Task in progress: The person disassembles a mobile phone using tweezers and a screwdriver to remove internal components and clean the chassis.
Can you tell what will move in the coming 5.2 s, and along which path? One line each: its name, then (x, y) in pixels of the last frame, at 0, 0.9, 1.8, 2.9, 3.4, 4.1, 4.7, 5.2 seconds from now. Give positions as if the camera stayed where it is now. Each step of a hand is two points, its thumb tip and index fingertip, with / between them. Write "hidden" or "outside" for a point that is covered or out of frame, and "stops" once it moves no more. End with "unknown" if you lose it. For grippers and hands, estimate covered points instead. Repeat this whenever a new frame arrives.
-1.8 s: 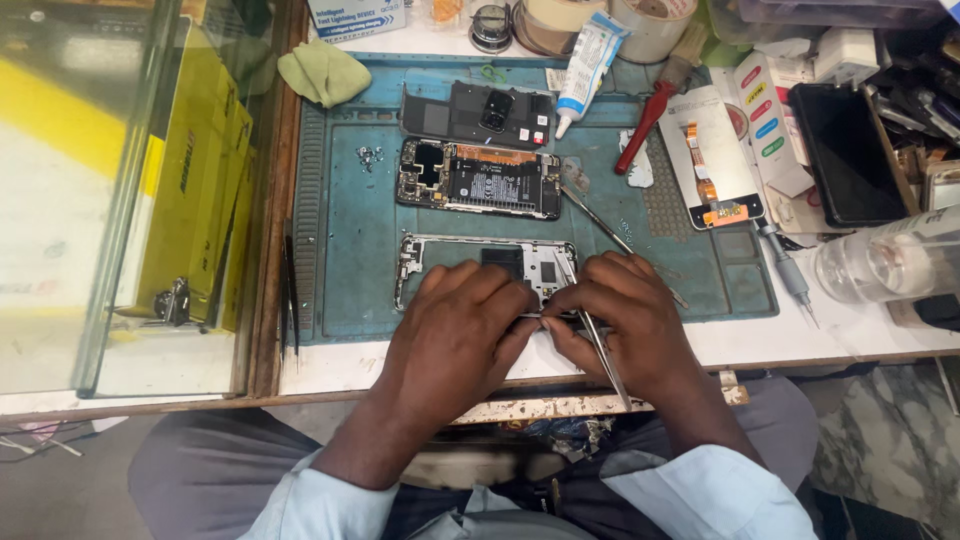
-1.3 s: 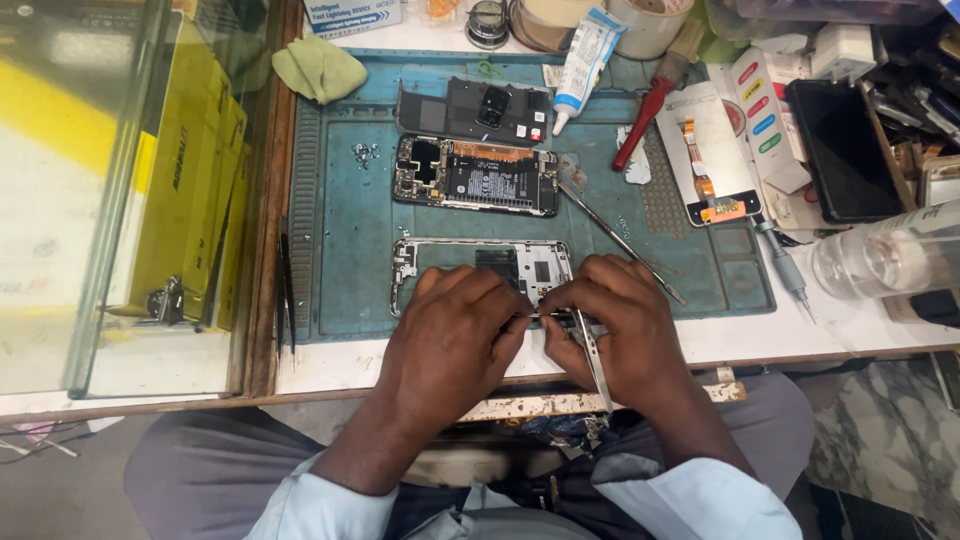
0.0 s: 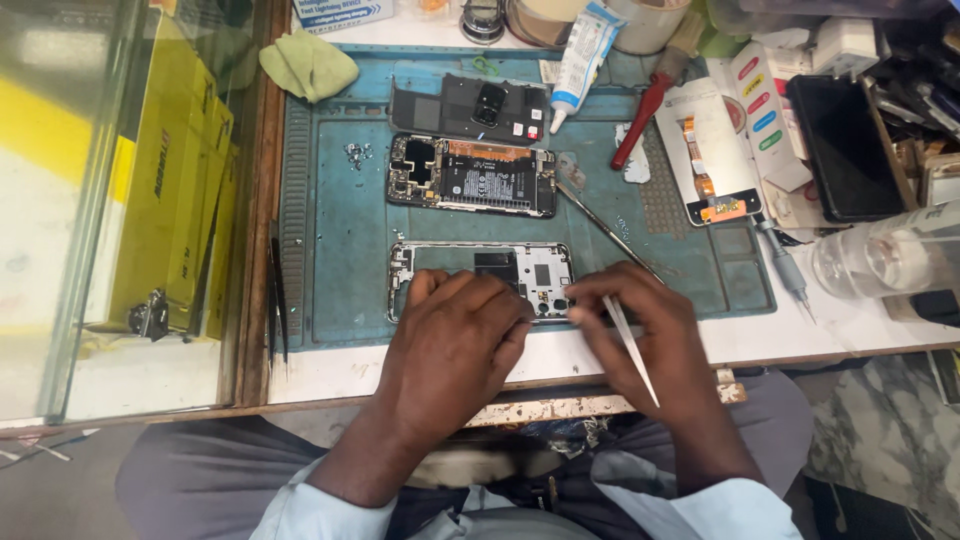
silver metal tweezers: (629, 342) (646, 331) (615, 303) (613, 311) (607, 310) (601, 311) (600, 318) (596, 319)
left hand: (526, 331)/(519, 322) (519, 329)/(519, 316) (517, 325)/(517, 315) (512, 328)/(518, 313) (517, 323)/(523, 316) (508, 329)/(509, 317) (504, 321)/(507, 314) (502, 320)/(505, 315)
right hand: (577, 314)/(574, 295) (579, 336)/(570, 313) (560, 322)/(555, 310) (563, 330)/(555, 309) (558, 329)/(557, 311) (556, 324)/(557, 312) (545, 333)/(540, 312) (538, 329)/(535, 313)

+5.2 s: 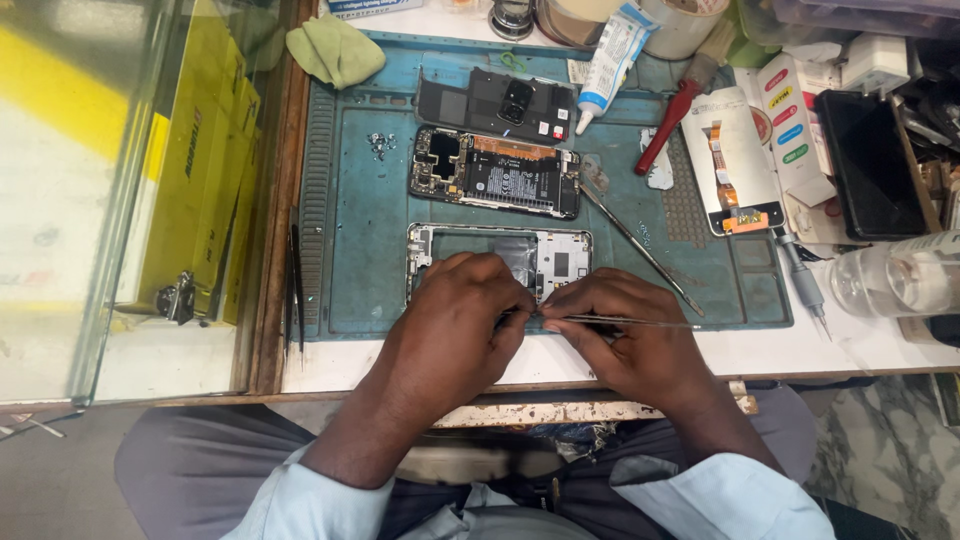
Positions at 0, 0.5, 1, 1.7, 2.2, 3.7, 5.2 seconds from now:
silver phone midframe: (499, 268) (501, 267) (500, 266) (500, 266) (503, 270) (520, 314) (517, 306)
silver metal tweezers: (615, 321) (615, 318) (620, 319) (659, 317) (629, 332) (678, 364) (658, 379)
left hand: (520, 317)/(523, 313) (521, 317)/(524, 310) (520, 320)/(524, 307) (524, 320)/(523, 309) (530, 312)/(525, 306) (553, 327)/(562, 311) (549, 346)/(544, 332)
right hand: (555, 328)/(553, 312) (550, 327)/(557, 313) (556, 329)/(558, 311) (575, 315)/(580, 304) (575, 334)/(585, 295) (601, 320)/(611, 305) (588, 354)/(606, 329)

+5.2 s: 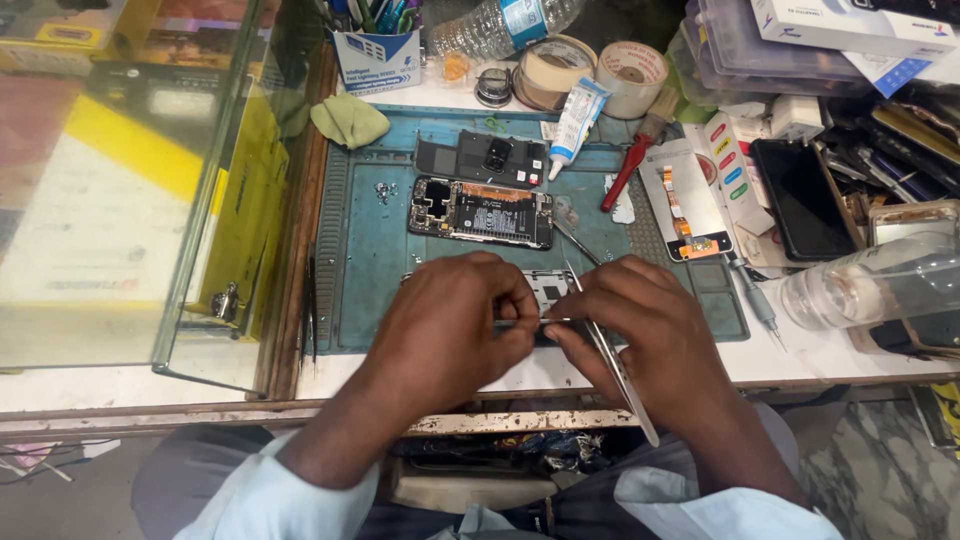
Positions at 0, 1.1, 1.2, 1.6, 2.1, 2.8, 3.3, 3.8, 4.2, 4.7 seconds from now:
silver phone midframe: (495, 300) (511, 300) (511, 299) (496, 324) (512, 407) (490, 311) (490, 311) (492, 296) (483, 297) (487, 287)
silver metal tweezers: (609, 353) (602, 410) (598, 417) (594, 432) (591, 456) (586, 422) (583, 422) (607, 408) (607, 413) (607, 404)
left hand: (522, 332)/(517, 321) (519, 367)/(522, 344) (518, 364)/(516, 342) (508, 386)/(507, 378) (516, 430)/(511, 413) (503, 379)/(499, 362) (504, 382)/(499, 363) (501, 368)/(474, 342) (514, 360)/(504, 320) (516, 354)/(511, 329)
right hand: (553, 337)/(565, 314) (553, 384)/(561, 360) (551, 376)/(559, 364) (540, 396)/(548, 375) (535, 427)/(540, 420) (534, 385)/(547, 368) (531, 384)/(545, 365) (544, 371)/(554, 355) (537, 375)/(541, 362) (538, 370)/(542, 357)

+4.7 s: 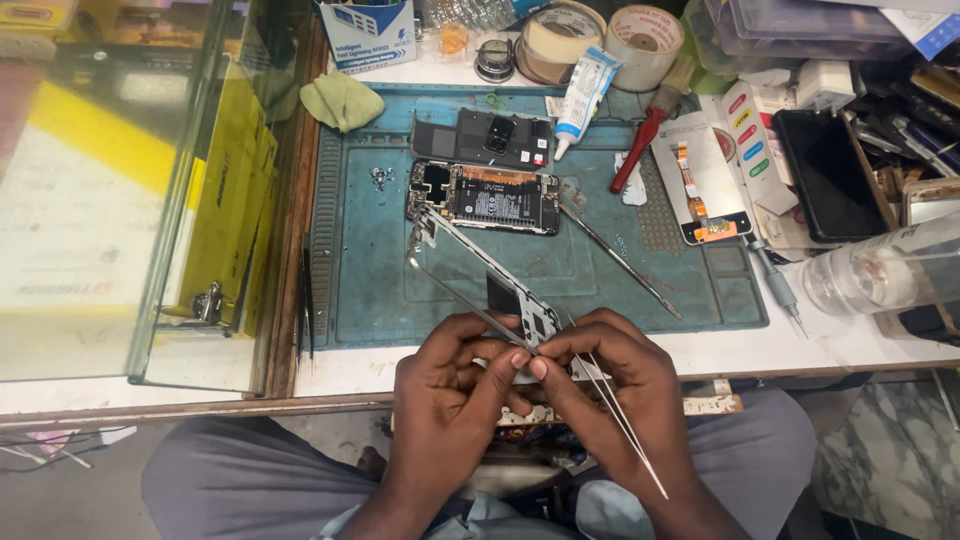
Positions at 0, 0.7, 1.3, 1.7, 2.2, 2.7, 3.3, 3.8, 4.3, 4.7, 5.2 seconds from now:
silver phone midframe: (486, 282) (481, 284) (464, 298) (469, 298) (475, 298) (475, 299) (454, 293) (499, 251) (495, 295) (483, 294) (485, 302)
silver metal tweezers: (615, 408) (577, 414) (580, 420) (594, 406) (594, 401) (603, 400) (595, 396) (669, 333) (652, 331) (631, 336) (643, 328)
left hand: (517, 355)/(512, 327) (508, 363)/(504, 340) (503, 366)/(504, 351) (506, 366)/(504, 356) (507, 366)/(508, 356) (511, 367)/(509, 362) (499, 346)/(504, 333) (514, 326)/(519, 273) (514, 293)/(522, 287) (500, 300)/(516, 284) (509, 312)/(514, 289)
right hand: (541, 371)/(545, 357) (531, 368)/(541, 350) (526, 379)/(538, 353) (527, 378)/(535, 359) (530, 383)/(533, 364) (535, 387)/(536, 368) (532, 360)/(534, 341) (586, 293)/(589, 281) (565, 300)/(571, 294) (559, 295)/(569, 284) (563, 293)/(572, 281)

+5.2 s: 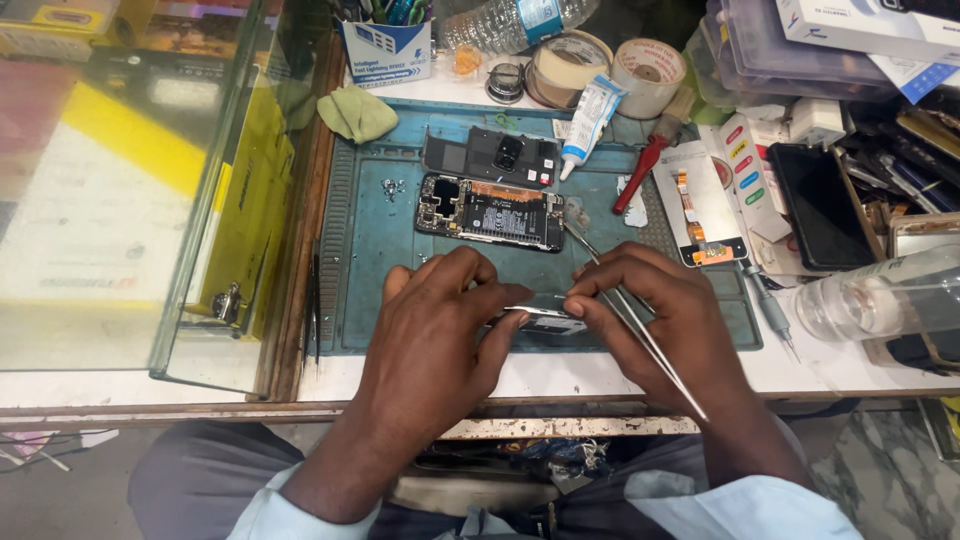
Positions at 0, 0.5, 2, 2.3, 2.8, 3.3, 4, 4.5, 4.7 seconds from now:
silver metal tweezers: (648, 342) (633, 341) (642, 318) (642, 324) (651, 349) (649, 352) (640, 365) (642, 374) (643, 376)
left hand: (519, 322)/(524, 300) (533, 313)/(540, 293) (529, 308)/(530, 290) (531, 313)/(527, 299) (524, 331)/(527, 315) (527, 332)/(529, 313) (535, 333)/(540, 316) (539, 328)/(529, 329) (539, 334)/(534, 329)
right hand: (571, 306)/(579, 294) (553, 294)/(559, 287) (555, 318)/(559, 300) (555, 323)/(562, 304) (576, 331)/(580, 318) (573, 333)/(577, 320) (567, 333)/(575, 319) (567, 341)/(576, 327) (567, 349)/(575, 333)

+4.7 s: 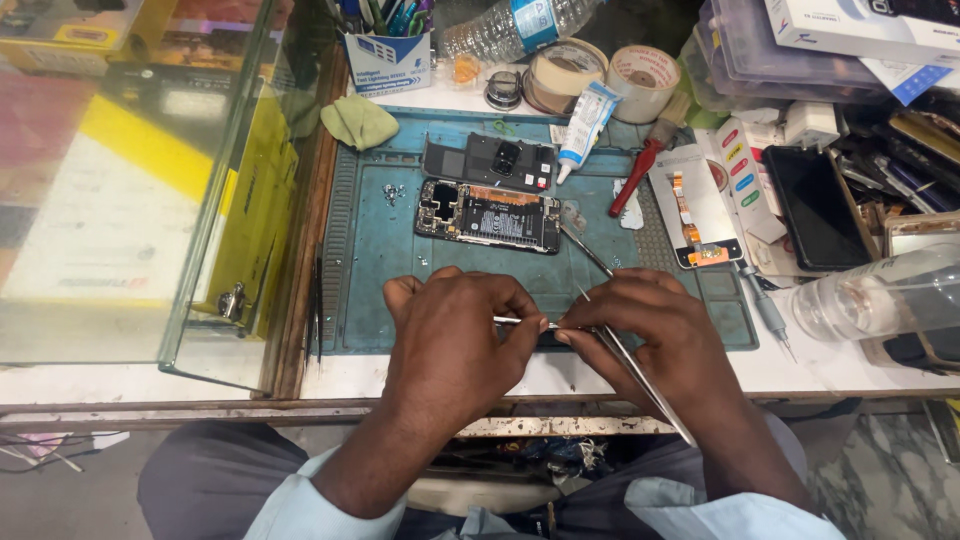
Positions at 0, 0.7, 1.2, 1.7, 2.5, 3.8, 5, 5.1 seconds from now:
silver phone midframe: (497, 320) (504, 323) (511, 297) (510, 299) (500, 302) (500, 305) (493, 303) (492, 303)
silver metal tweezers: (636, 369) (645, 362) (632, 391) (624, 405) (591, 396) (708, 380) hidden hidden
left hand: (536, 330)/(531, 325) (543, 340)/(535, 339) (550, 354)/(539, 340) (545, 360)/(534, 346) (538, 361)/(536, 347) (537, 355)/(534, 342) (531, 349)/(531, 333) (532, 350)/(532, 333)
right hand: (563, 343)/(570, 328) (575, 346)/(578, 336) (575, 361)/(584, 343) (573, 367)/(583, 343) (554, 358)/(564, 340) (660, 317)/(672, 289) (643, 277)/(663, 281) (633, 275)/(646, 268)

